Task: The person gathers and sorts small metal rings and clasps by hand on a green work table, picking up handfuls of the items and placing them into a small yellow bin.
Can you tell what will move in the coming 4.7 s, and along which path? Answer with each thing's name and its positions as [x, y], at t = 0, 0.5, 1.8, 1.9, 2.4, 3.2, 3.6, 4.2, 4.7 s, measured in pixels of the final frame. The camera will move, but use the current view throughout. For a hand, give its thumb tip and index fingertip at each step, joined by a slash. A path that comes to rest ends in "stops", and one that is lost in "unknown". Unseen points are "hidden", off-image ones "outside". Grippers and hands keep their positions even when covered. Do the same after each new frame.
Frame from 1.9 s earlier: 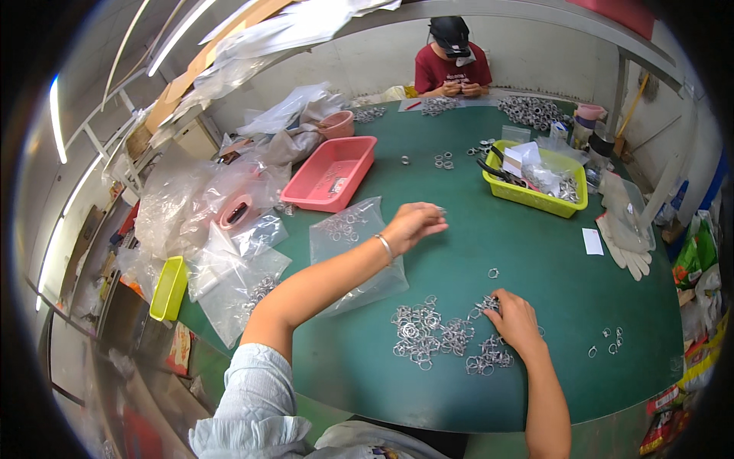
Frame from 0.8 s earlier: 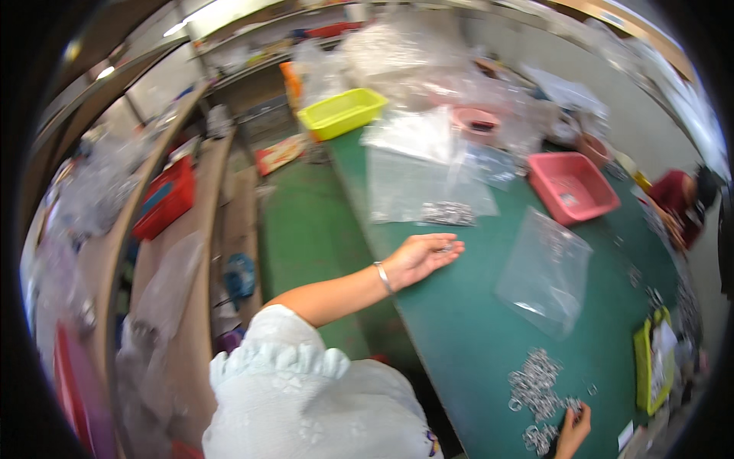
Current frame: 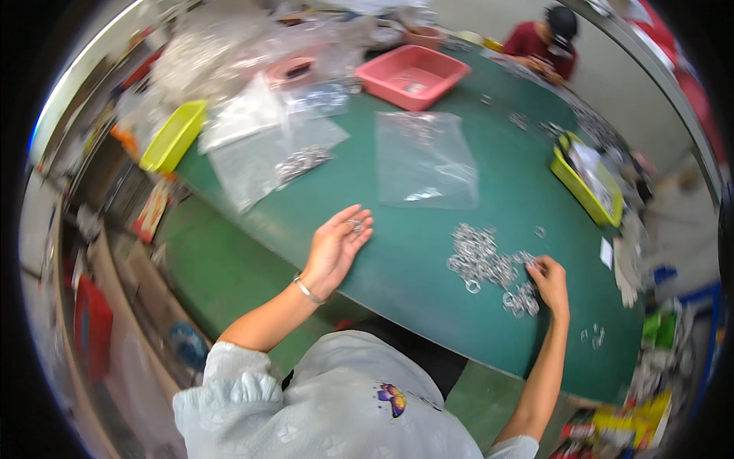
few silver ring clasps: [354, 226] [446, 248] [598, 240] stops
handful of silver ring clasps: [529, 260] [548, 286] [562, 275] [565, 274] [569, 300] [551, 304] [565, 307] [537, 279] [493, 271]
small heap of silver ring clasps: [521, 299] [521, 299] [521, 299] [521, 299] [521, 299] [521, 299] [519, 291] [505, 275] [474, 265]
single silver ring clasp: [540, 232] [540, 232] [540, 232] [540, 232] [535, 250] hidden hidden hidden hidden
left hand: [354, 223]/[359, 208] [448, 255]/[456, 245] [587, 232]/[597, 234] [586, 230]/[596, 232] [519, 256]/[530, 255] [473, 296]/[493, 292] [494, 312]/[504, 303] [502, 287]/[512, 265] [480, 245]/[498, 257]
right hand: [530, 269]/[535, 264] [556, 284]/[552, 288] [565, 270]/[562, 262] [569, 269]/[567, 262] [555, 300]/[560, 294] [541, 302]/[544, 297] [573, 291]/[569, 300] [535, 266]/[532, 273] [487, 269]/[484, 262]

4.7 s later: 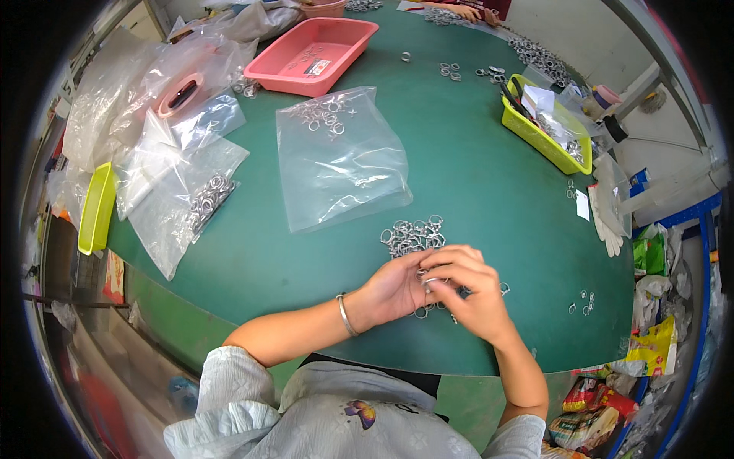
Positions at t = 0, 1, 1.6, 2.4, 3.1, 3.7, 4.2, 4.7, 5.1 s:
handful of silver ring clasps: [447, 283] [486, 245] [477, 260] [486, 252] [446, 277] [463, 279] [463, 268] [457, 280] [473, 260]
small heap of silver ring clasps: [423, 279] [431, 273] [423, 272] [425, 266] [420, 285] [419, 265] [426, 263] [433, 263] hidden
left hand: [426, 247]/[452, 258] [435, 258]/[461, 256] [433, 255]/[457, 251] [442, 268]/[451, 245] [431, 282]/[456, 244] [418, 242]/[441, 226] [422, 246]/[444, 227] [423, 254]/[440, 221] [422, 249]/[451, 234]
right hand: [439, 282]/[433, 276] [486, 244]/[478, 238] [461, 256]/[459, 254] [502, 239]/[491, 247] [459, 255]/[437, 265] [434, 279]/[436, 263] [456, 266]/[449, 260] [430, 277]/[438, 253] [477, 263]/[465, 244]

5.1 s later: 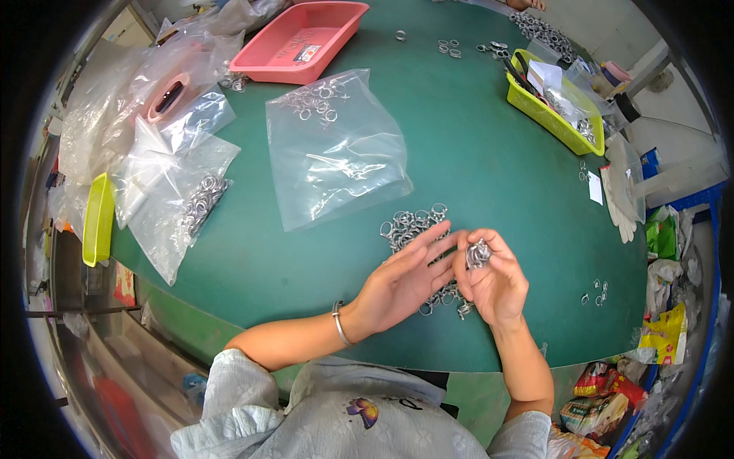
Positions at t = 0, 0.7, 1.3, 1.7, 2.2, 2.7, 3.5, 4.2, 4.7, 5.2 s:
handful of silver ring clasps: [478, 255] [432, 330] [442, 336] [439, 343] [441, 348] [441, 336] [448, 321] [441, 334] [437, 334] [441, 317]
small cluster of silver ring clasps: hidden [469, 270] [469, 270] [469, 270] [469, 270] [469, 270] [469, 270] [481, 280] [504, 298] [485, 324]
left hand: [421, 246]/[454, 226] [461, 310]/[466, 335] [462, 316]/[474, 333] [465, 327]/[477, 339] [461, 335]/[457, 354] [461, 321]/[472, 331] [463, 327]/[472, 326] [460, 331]/[471, 331] [461, 314]/[464, 329] [465, 320]/[474, 303]
right hand: [483, 258]/[469, 238] [505, 299]/[514, 279] [467, 334]/[471, 323] [488, 337]/[490, 325] [478, 322]/[480, 312] [482, 315]/[482, 310] [483, 323]/[475, 320] [481, 293]/[489, 277] [522, 294]/[509, 282] [473, 322]/[471, 314]

